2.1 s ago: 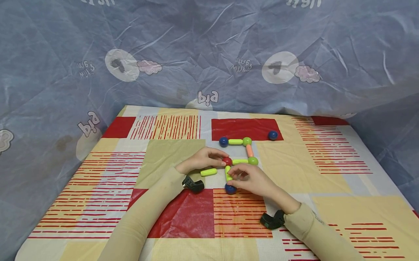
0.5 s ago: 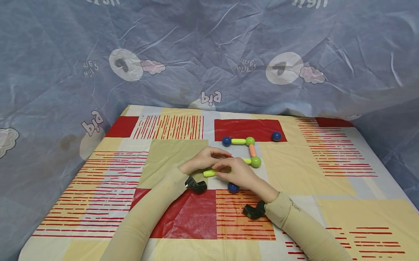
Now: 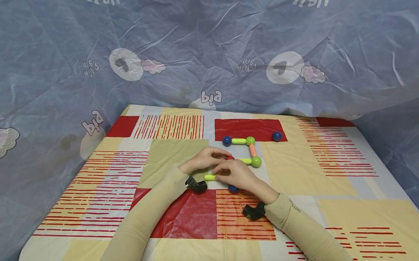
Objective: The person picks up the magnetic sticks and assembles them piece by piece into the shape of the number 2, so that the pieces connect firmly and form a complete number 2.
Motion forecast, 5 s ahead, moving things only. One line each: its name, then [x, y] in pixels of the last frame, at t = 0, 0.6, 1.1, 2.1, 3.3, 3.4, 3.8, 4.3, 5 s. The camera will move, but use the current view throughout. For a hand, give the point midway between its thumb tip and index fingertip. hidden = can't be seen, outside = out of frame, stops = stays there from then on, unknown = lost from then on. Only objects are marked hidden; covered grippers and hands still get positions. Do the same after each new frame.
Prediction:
lime green magnetic stick: [212, 177] [212, 179] [214, 179] [236, 178] [248, 183] [248, 183] stops
left hand: [233, 159] [232, 159] [233, 159] [234, 160] [235, 160] [235, 160] [234, 160] [235, 160] [240, 170]
right hand: [219, 176] [218, 180] [219, 180] [241, 179] [254, 184] stops

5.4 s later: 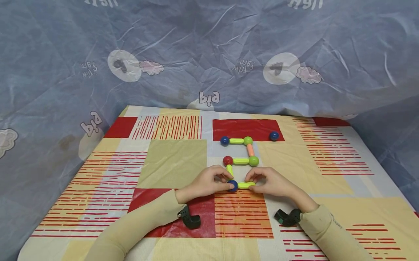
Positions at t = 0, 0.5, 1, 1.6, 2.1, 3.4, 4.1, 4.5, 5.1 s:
blue magnetic ball: [274, 136] [274, 136] [274, 136] [274, 136] [274, 136] [274, 136] [277, 143] [275, 151] [270, 167]
right hand: [252, 186] [252, 186] [254, 182] [276, 150] [282, 135] [278, 135] [281, 141] [278, 149] [273, 166]

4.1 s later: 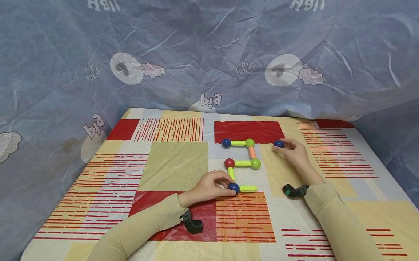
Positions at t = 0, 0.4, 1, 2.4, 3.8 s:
blue magnetic ball: [279, 145] [277, 154] [272, 170] [262, 189] [262, 189]
right hand: [283, 143] [280, 151] [275, 168] [266, 191] [265, 190]

